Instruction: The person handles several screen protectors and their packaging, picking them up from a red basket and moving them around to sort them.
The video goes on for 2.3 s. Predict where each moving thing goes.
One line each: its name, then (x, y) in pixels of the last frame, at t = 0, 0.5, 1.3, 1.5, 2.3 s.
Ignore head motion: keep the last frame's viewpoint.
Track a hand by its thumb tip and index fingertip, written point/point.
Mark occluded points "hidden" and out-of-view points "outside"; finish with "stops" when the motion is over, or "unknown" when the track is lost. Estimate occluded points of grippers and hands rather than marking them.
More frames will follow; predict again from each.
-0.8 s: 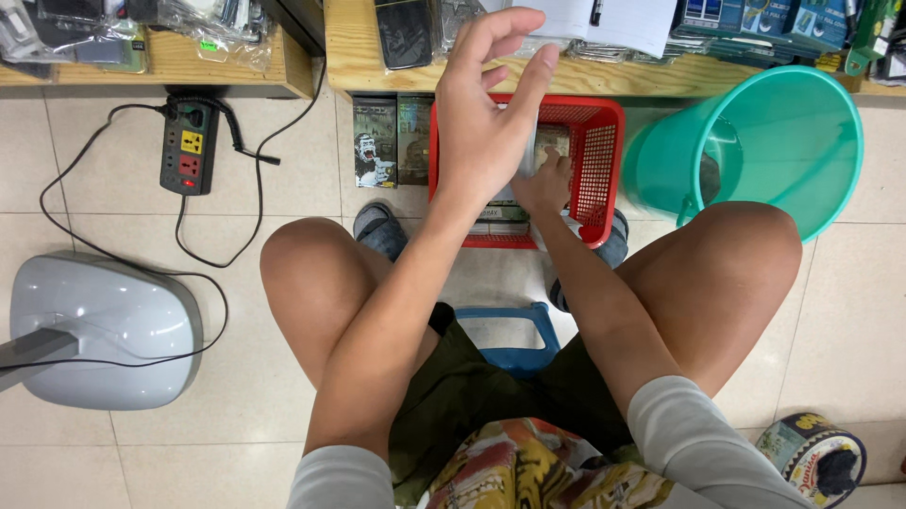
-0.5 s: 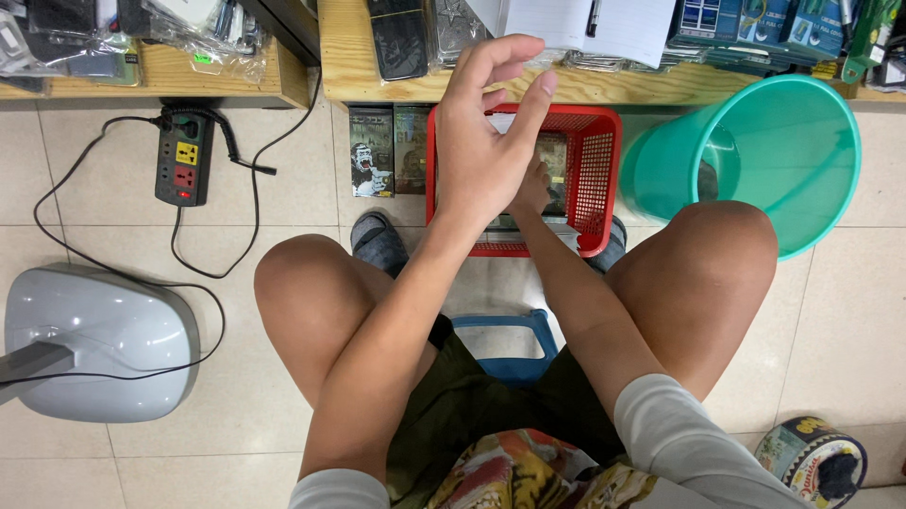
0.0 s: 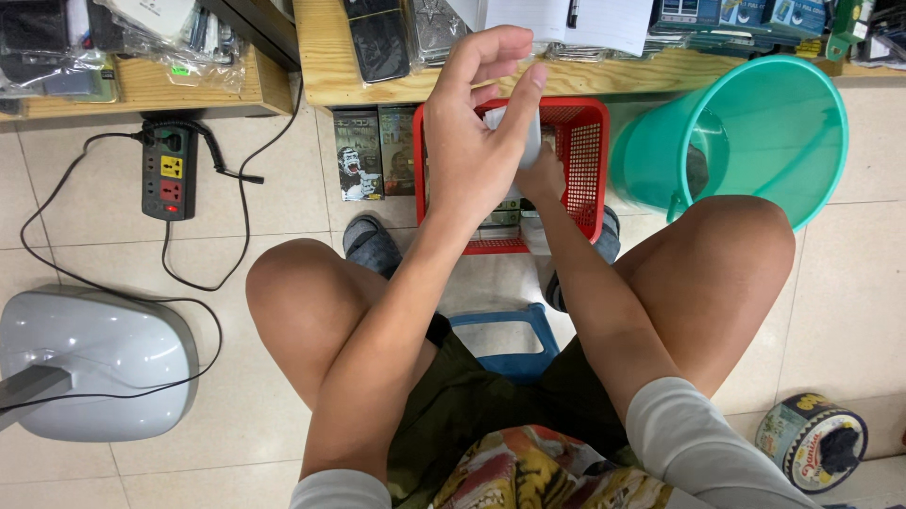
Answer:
stack of white screen protector sleeves: (521, 136) (514, 126) (489, 91) (536, 92) (437, 101)
left hand: (540, 71)/(529, 48) (538, 77)/(528, 47) (554, 85)/(468, 46) (597, 154)/(520, 49) (490, 102)/(344, 55)
right hand: (507, 164)/(535, 153) (507, 170)/(512, 166) (568, 135)/(533, 102) (613, 108)/(524, 114) (469, 160)/(466, 162)

